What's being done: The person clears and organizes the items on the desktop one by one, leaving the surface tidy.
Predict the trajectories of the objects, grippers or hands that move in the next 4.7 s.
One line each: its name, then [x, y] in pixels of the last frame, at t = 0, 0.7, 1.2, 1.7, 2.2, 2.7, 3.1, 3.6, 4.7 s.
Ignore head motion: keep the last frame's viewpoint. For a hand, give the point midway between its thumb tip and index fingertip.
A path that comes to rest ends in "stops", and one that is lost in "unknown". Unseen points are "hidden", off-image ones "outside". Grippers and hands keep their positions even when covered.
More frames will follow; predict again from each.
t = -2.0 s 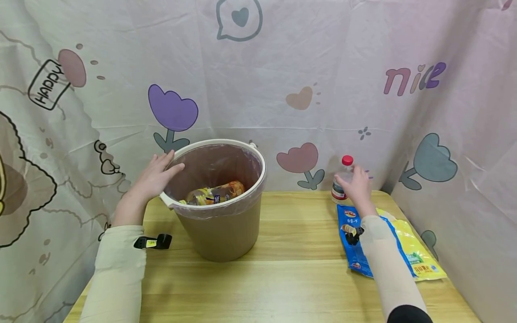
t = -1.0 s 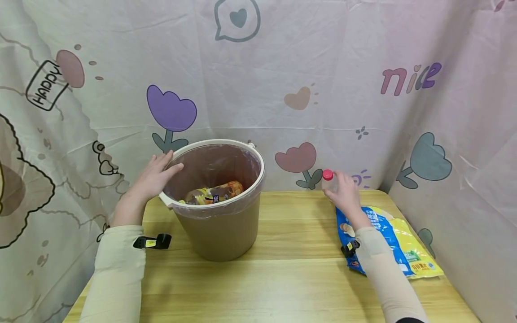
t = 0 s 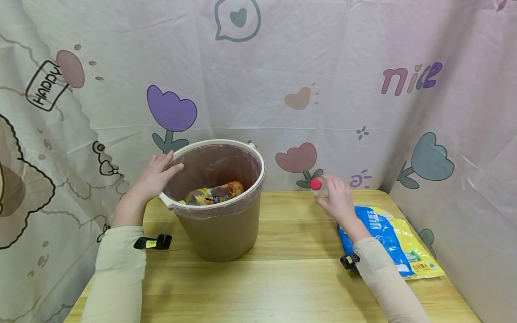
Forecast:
clear plastic bottle with red cap: [321, 188] [311, 186] [307, 181] [299, 175] [290, 168] [274, 164] [259, 168] [246, 174] [218, 188]
right hand: [316, 187] [306, 186] [305, 183] [298, 181] [292, 174] [278, 165] [264, 163] [247, 173] [250, 183]

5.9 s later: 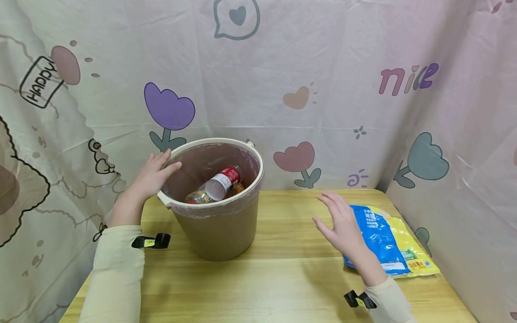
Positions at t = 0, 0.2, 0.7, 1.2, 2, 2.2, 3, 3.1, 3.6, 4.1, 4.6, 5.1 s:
blue snack bag: [372, 237] [372, 237] [372, 237] [372, 237] [370, 237] [369, 236] [368, 231] [368, 230] [364, 227] [359, 218] [353, 207] [345, 195]
right hand: [312, 209] [325, 218] [339, 242] [345, 256] [348, 259] [350, 259] [358, 246] [359, 245] [364, 240] [361, 231] [355, 222] [349, 214]

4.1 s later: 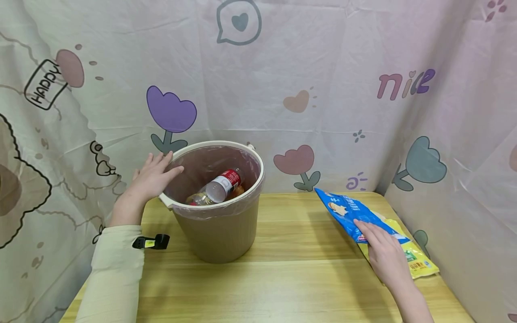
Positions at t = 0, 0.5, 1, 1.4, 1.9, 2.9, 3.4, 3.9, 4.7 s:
blue snack bag: [359, 218] [353, 207] [345, 194] [328, 183] [302, 178] [265, 180] [247, 178] [226, 178] [224, 172]
right hand: [361, 233] [354, 223] [349, 215] [333, 206] [312, 202] [277, 194] [261, 185] [258, 181] [241, 191]

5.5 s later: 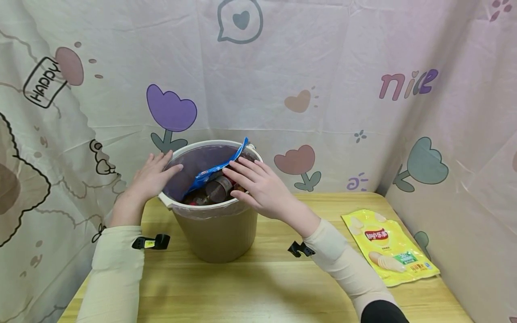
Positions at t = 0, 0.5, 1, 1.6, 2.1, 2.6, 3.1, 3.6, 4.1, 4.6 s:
blue snack bag: [217, 170] [214, 172] [210, 174] [211, 173] [201, 179] stops
right hand: [221, 183] [213, 184] [211, 185] [218, 185] [231, 185] [256, 192] [290, 204] [326, 215] [355, 231] [377, 251]

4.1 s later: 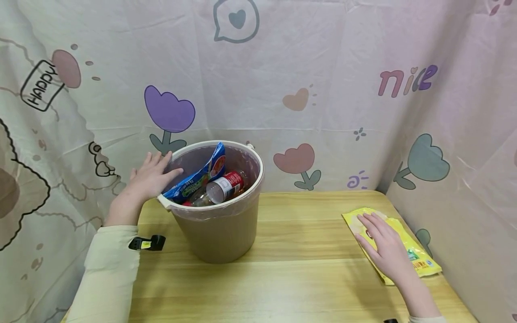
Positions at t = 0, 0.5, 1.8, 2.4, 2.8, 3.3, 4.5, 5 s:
yellow potato chip bag: [391, 244] [391, 244] [391, 243] [391, 241] [388, 236] [383, 234] [355, 212] [340, 185]
right hand: [355, 229] [377, 249] [382, 273] [386, 267] [387, 257] [390, 247] [375, 215] [368, 190]

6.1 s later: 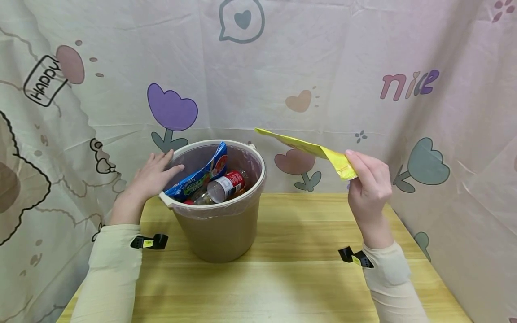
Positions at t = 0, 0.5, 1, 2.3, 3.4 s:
yellow potato chip bag: [316, 151] [294, 142] [266, 139] [247, 146] [216, 164]
right hand: [349, 157] [331, 148] [303, 143] [257, 150] [214, 154]

